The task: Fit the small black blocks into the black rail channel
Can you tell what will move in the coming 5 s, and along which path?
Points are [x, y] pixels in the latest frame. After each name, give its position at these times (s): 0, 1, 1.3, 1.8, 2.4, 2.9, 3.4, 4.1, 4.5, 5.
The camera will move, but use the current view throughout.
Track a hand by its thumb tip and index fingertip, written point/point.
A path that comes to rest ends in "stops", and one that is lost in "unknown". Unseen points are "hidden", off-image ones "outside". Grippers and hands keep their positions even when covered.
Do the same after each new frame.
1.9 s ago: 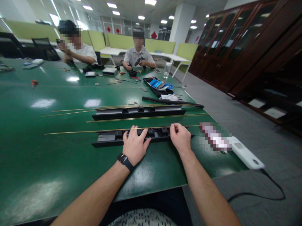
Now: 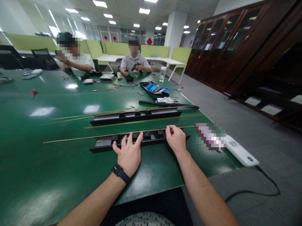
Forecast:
left hand: [137, 144]/[142, 133] [134, 142]/[140, 133] [134, 142]/[140, 133] [140, 142]/[141, 133] [144, 141]/[143, 133] [145, 139]/[142, 132] stops

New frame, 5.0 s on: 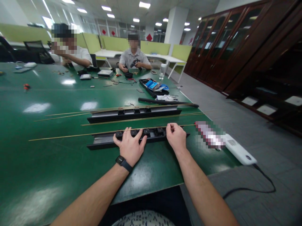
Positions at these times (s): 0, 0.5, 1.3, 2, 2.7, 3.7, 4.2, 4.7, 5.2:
long thin brass rod: [112, 132] [110, 132] [108, 132] [107, 132] stops
left hand: [144, 136]/[142, 130] [144, 136]/[142, 130] [144, 136]/[142, 130] [144, 136]/[142, 130] [144, 136]/[142, 130] [140, 139]/[141, 133] [139, 138]/[140, 133] [139, 133]/[134, 130] [140, 133]/[136, 125]

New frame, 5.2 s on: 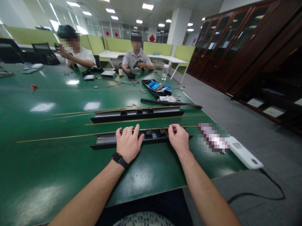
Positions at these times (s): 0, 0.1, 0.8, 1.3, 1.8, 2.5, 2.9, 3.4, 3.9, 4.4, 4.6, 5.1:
long thin brass rod: [107, 133] [107, 133] [106, 133] [106, 133] [106, 133] [105, 132] [104, 133] [103, 133] [102, 133] [102, 133] stops

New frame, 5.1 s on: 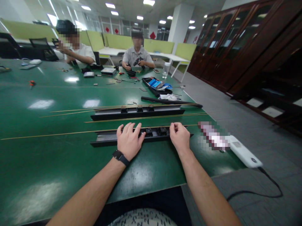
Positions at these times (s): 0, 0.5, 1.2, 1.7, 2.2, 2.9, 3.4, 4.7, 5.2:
left hand: [144, 132]/[142, 124] [144, 132]/[142, 124] [144, 132]/[142, 124] [147, 133]/[143, 124] [146, 133]/[143, 124] [145, 134]/[142, 124] [143, 131]/[142, 126] [145, 130]/[141, 126] [150, 133]/[141, 125]

